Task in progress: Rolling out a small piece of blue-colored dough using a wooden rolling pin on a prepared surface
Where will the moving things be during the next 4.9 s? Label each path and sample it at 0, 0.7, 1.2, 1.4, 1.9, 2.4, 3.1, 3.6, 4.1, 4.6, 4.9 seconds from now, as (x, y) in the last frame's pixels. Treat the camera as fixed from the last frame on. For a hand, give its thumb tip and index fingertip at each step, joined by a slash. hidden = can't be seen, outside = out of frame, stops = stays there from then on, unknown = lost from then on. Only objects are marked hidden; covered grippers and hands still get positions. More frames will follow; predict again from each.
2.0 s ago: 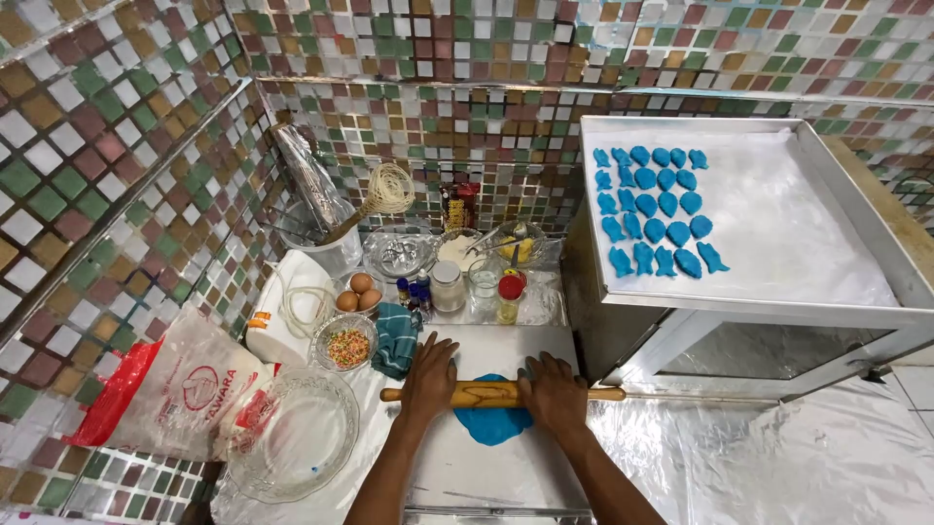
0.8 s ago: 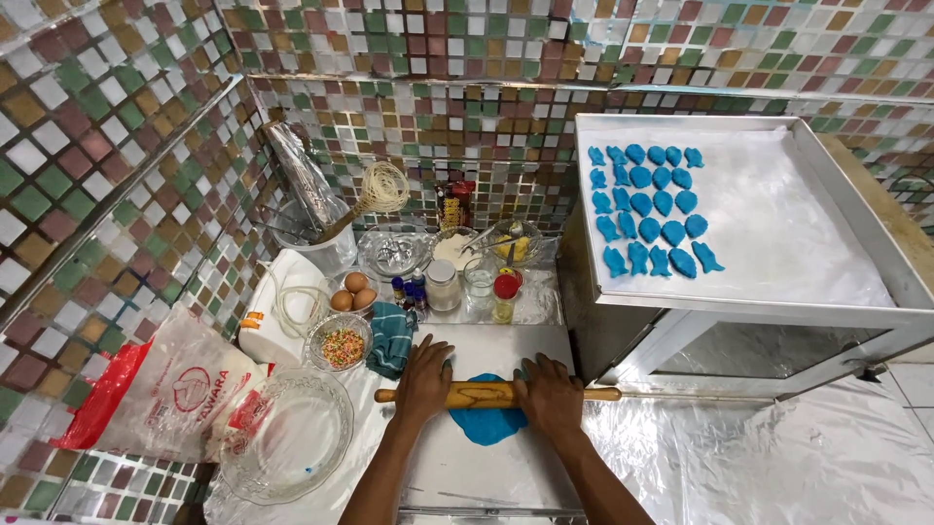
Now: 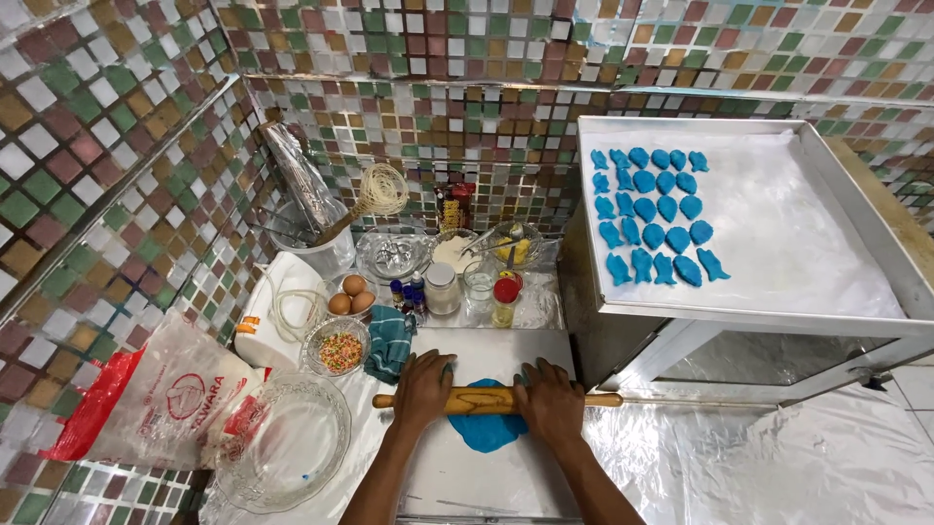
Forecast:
wooden rolling pin: (496, 400) (497, 404) (499, 423) (501, 435) (501, 425) (502, 404) (506, 390) (507, 384) (505, 385) (506, 393) (506, 407)
left hand: (447, 369)/(453, 355) (449, 381)/(455, 361) (455, 417)/(454, 378) (460, 440)/(457, 400) (469, 416)/(458, 384) (466, 371)/(465, 342) (466, 338)/(465, 331) (463, 325)/(457, 331) (461, 319)/(460, 317) (458, 345)/(459, 328) (460, 379)/(457, 341)
right hand: (517, 380)/(527, 366) (519, 390)/(530, 367) (522, 434)/(533, 398) (531, 472)/(538, 419) (532, 449)/(538, 404) (522, 396)/(537, 370) (532, 366)/(539, 372) (536, 353)/(534, 361) (527, 346)/(533, 358) (525, 377)/(535, 354) (523, 412)/(530, 380)

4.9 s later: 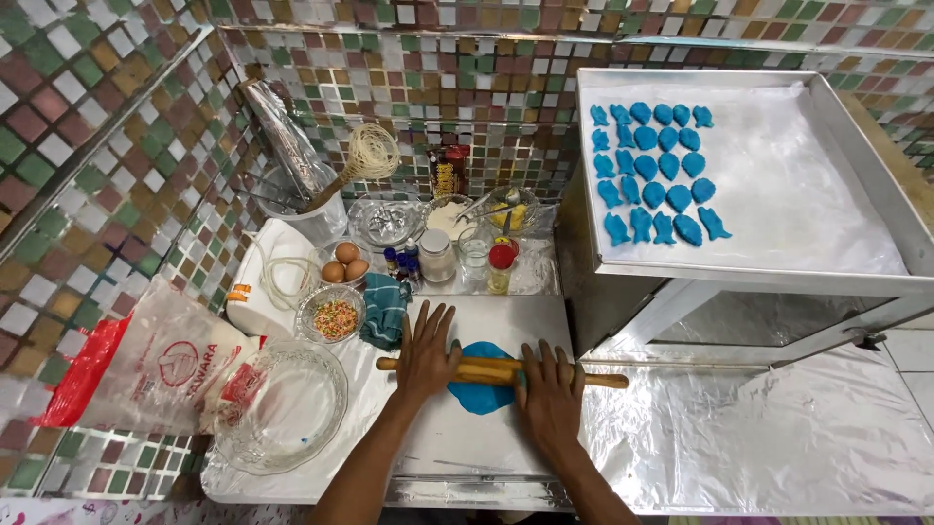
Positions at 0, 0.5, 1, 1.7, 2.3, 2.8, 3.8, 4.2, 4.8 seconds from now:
wooden rolling pin: (501, 372) (499, 392) (501, 409) (498, 407) (501, 405) (514, 379) (522, 373) (533, 354) (528, 364)
left hand: (455, 345)/(453, 307) (454, 390)/(450, 350) (447, 430)/(458, 392) (442, 416)/(436, 380) (403, 412)/(382, 381) (427, 411)/(409, 375) (485, 368)/(478, 330) (502, 321)/(504, 300) (492, 342)/(495, 318)
right hand: (517, 377)/(525, 346) (515, 430)/(527, 386) (529, 457)/(539, 421) (579, 422)/(579, 393) (577, 425)/(582, 405) (581, 433)/(592, 418) (610, 432)/(607, 407) (624, 410)/(621, 396) (617, 418)/(616, 398)

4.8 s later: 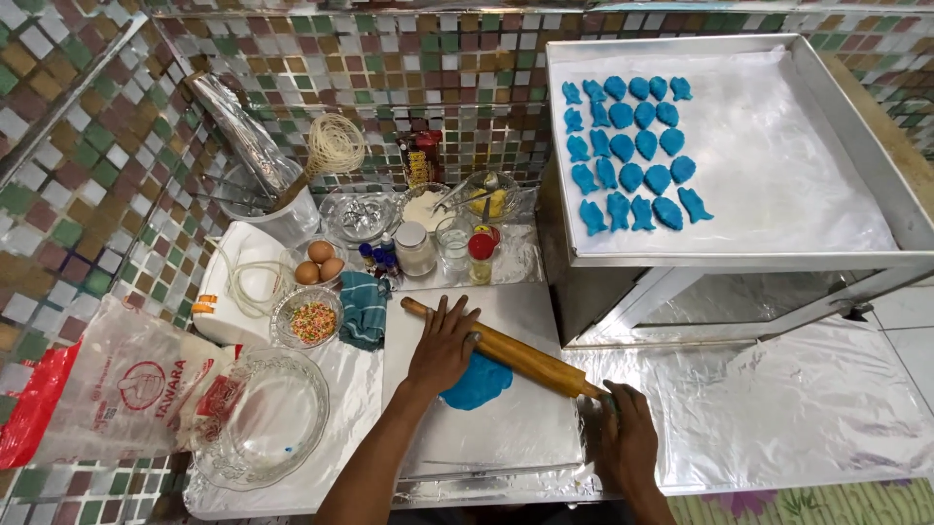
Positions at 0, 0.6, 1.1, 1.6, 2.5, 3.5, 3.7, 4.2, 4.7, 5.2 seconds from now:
wooden rolling pin: (515, 354) (514, 364) (519, 350) (524, 339) (513, 361) (516, 349) (515, 351) (515, 363) (513, 372) (511, 390)
left hand: (477, 335)/(479, 310) (469, 349)/(475, 324) (478, 316)/(485, 295) (467, 326)/(476, 291) (422, 354)/(435, 344) (431, 331)/(443, 320) (428, 334)/(438, 321) (425, 347)/(436, 333) (403, 352)/(432, 347) (424, 360)/(427, 356)
right hand: (607, 403)/(605, 382) (605, 421)/(606, 399) (616, 395)/(610, 389) (616, 375)/(612, 398) (616, 367)/(609, 372) (619, 358)/(621, 383) (614, 375)/(609, 374) (613, 395)/(601, 379) (605, 395)/(614, 412) (601, 428)/(615, 413)

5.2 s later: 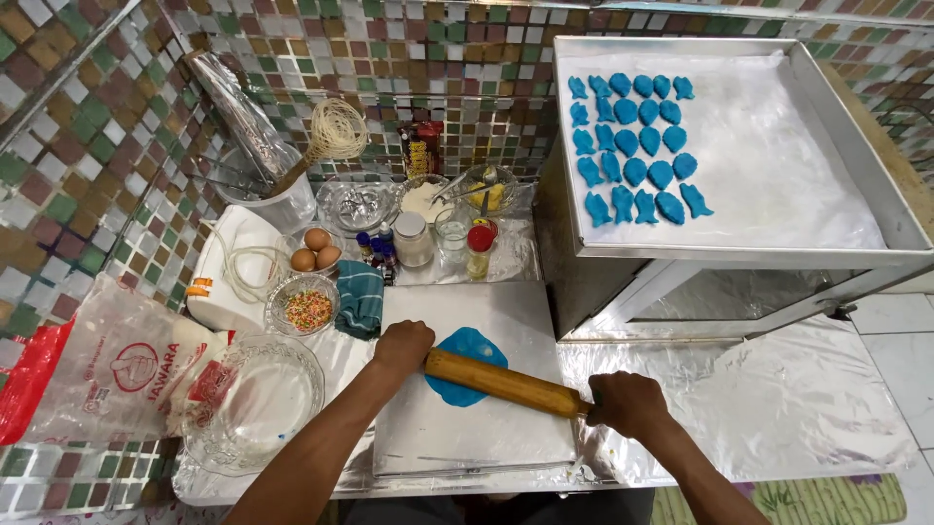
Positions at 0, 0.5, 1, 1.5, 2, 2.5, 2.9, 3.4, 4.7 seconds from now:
wooden rolling pin: (504, 384) (507, 377) (507, 362) (508, 357) (512, 348) (508, 355) (508, 351) (506, 358) (504, 376)
left hand: (417, 353)/(420, 349) (413, 350)/(416, 351) (403, 345)/(431, 327) (424, 334)/(432, 306) (432, 312)/(443, 292) (427, 322)/(438, 297) (430, 315)/(438, 292) (422, 332)/(428, 306) (413, 374)/(420, 346)
right hand: (591, 422)/(605, 408) (585, 403)/(601, 388) (593, 384)/(598, 378) (591, 377)/(598, 378) (582, 384)/(597, 383) (586, 376)/(593, 382) (581, 384)/(583, 383) (578, 379)/(587, 373) (582, 394)/(586, 359)

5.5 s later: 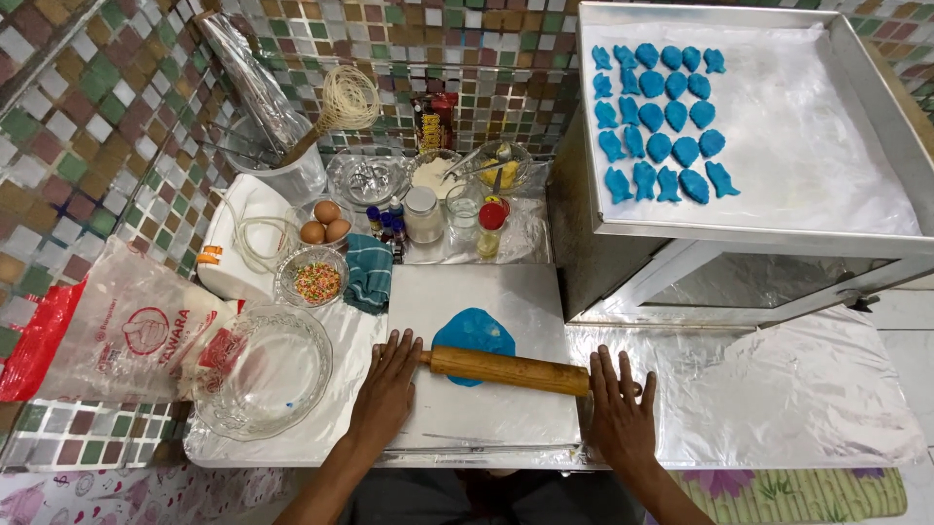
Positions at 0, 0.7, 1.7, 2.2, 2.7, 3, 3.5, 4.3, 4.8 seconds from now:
wooden rolling pin: (511, 370) (510, 382) (509, 396) (509, 386) (537, 334) (561, 310) (557, 310) (537, 264) (531, 262)
left hand: (408, 382)/(420, 341) (397, 395)/(416, 357) (400, 424)/(414, 378) (409, 406)/(407, 362) (399, 377)/(377, 344) (430, 379)/(409, 347) (435, 375)/(415, 342) stops
right hand: (592, 395)/(593, 355) (584, 407)/(591, 370) (599, 440)/(596, 392) (608, 416)/(588, 395) (593, 410)/(589, 417) (563, 407)/(564, 423) (563, 396)/(567, 404) (543, 345)/(551, 342) (536, 340)/(551, 339)

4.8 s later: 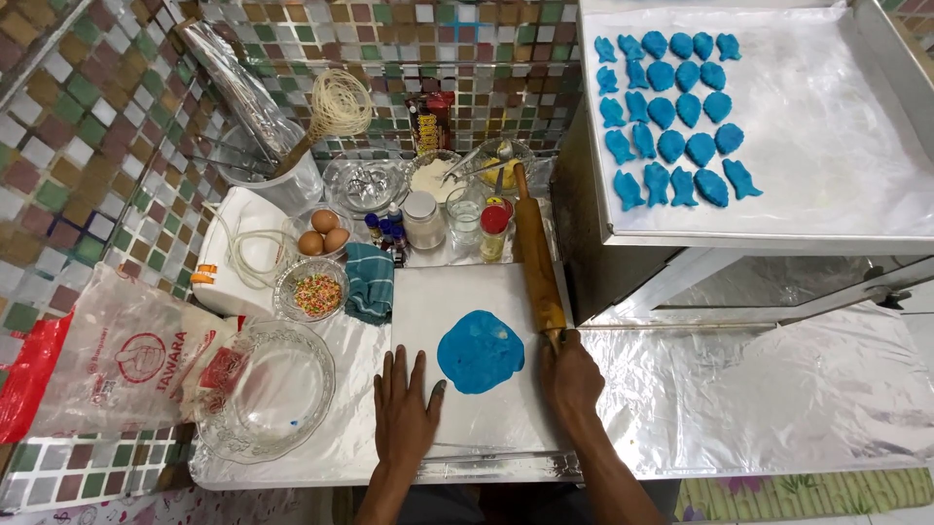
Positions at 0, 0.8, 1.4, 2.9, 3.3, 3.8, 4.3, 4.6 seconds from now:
left hand: (442, 385)/(421, 352) (440, 385)/(421, 353) (431, 344)/(425, 322) (474, 322)/(486, 307) (483, 323)/(484, 321) (479, 337)/(494, 319) (489, 337)/(494, 334) (486, 343)/(493, 342)
right hand: (547, 345)/(563, 344) (538, 358)/(574, 330) (532, 364)/(571, 336) (537, 374)/(560, 347) (537, 374)/(560, 346) (537, 374)/(558, 346) (532, 377)/(558, 348) (518, 382)/(545, 347)

